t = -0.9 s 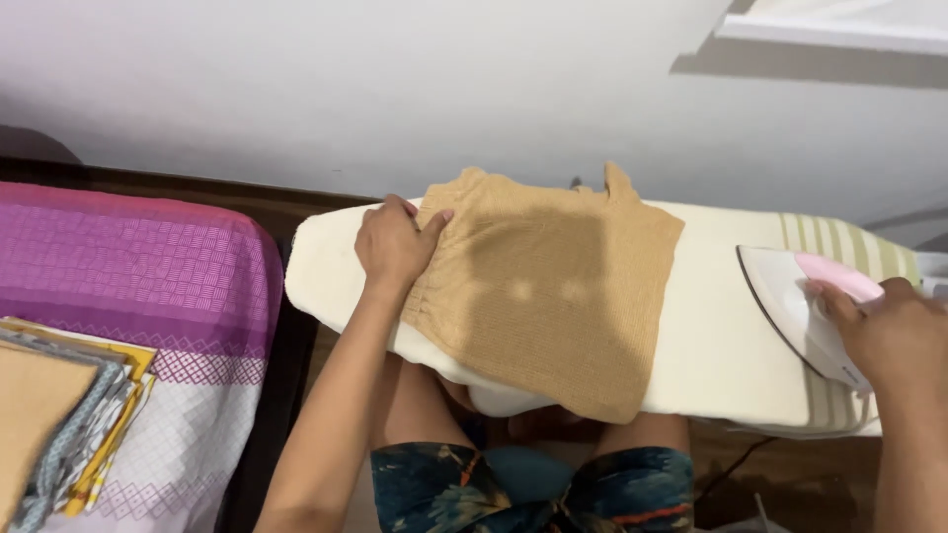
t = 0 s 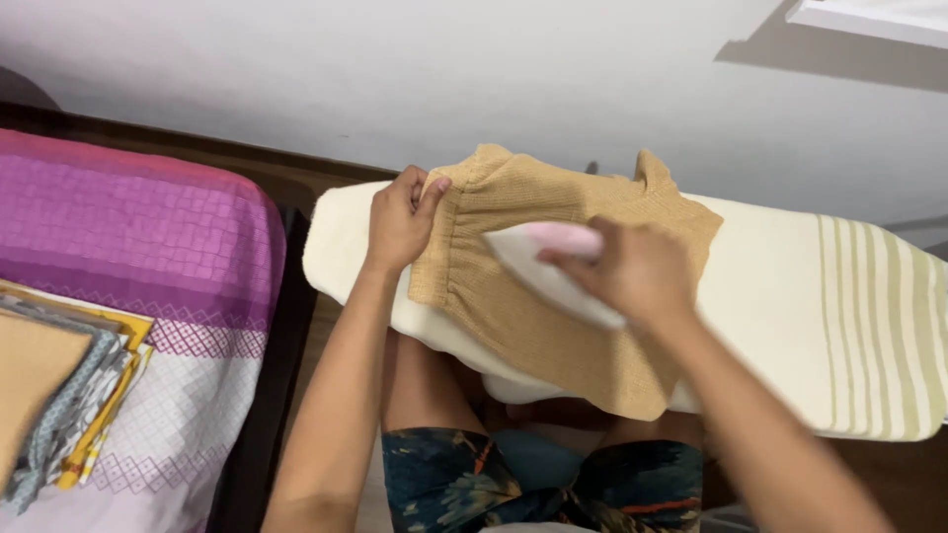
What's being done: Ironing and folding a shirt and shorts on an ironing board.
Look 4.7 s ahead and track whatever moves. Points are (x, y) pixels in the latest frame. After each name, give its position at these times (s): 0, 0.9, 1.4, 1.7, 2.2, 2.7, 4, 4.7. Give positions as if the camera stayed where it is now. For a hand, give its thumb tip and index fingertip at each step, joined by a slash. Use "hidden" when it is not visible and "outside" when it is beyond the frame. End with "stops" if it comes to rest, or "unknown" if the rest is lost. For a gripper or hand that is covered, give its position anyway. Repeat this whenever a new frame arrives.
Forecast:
tan knit shorts: (555, 289) (555, 289) (555, 289) (555, 289) (620, 264) (730, 101) (842, 226) (687, 187)
pink and white iron: (560, 266) (714, 255) (848, 290) (940, 335) stops
left hand: (447, 176)/(431, 196) (584, 331)/(569, 254) (517, 399)/(521, 306) (434, 331)/(459, 272) (474, 252)/(473, 196) (576, 63)/(571, 51) outside outside
right hand: (540, 259)/(587, 253) (695, 232)/(752, 255) (835, 270)/(907, 304) (736, 290)/(815, 253) (499, 236)/(499, 206) outside outside (704, 312)/(683, 249)

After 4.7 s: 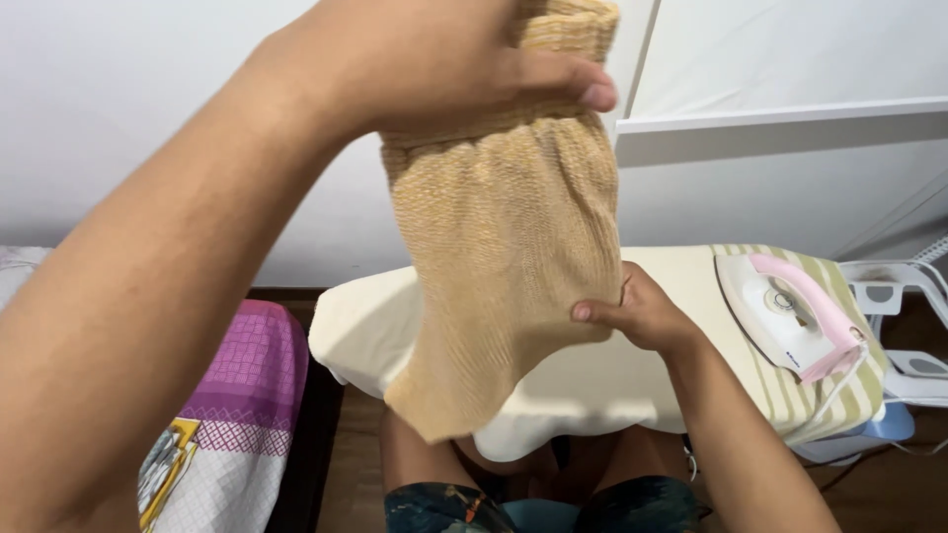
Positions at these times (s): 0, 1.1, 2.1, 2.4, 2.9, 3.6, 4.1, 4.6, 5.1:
tan knit shorts: (504, 222) (564, 322) (553, 305) (553, 305) (553, 305) (545, 324) (572, 321) (573, 313) (578, 320)
left hand: (617, 101)/(546, 49) (457, 368)/(474, 350) (451, 379)/(463, 350) (546, 319)/(529, 268) (471, 322)/(425, 319) (440, 338)/(414, 339) (516, 315)/(525, 287) (574, 350)/(566, 297) (557, 357)/(520, 343)
right hand: (578, 313)/(564, 274) (670, 397)/(662, 382) (666, 388)/(651, 361) (554, 287)/(562, 247) (556, 326)/(581, 276) (460, 371)/(475, 313) (610, 321)/(608, 312) (589, 340)/(607, 291) (613, 342)/(641, 346)

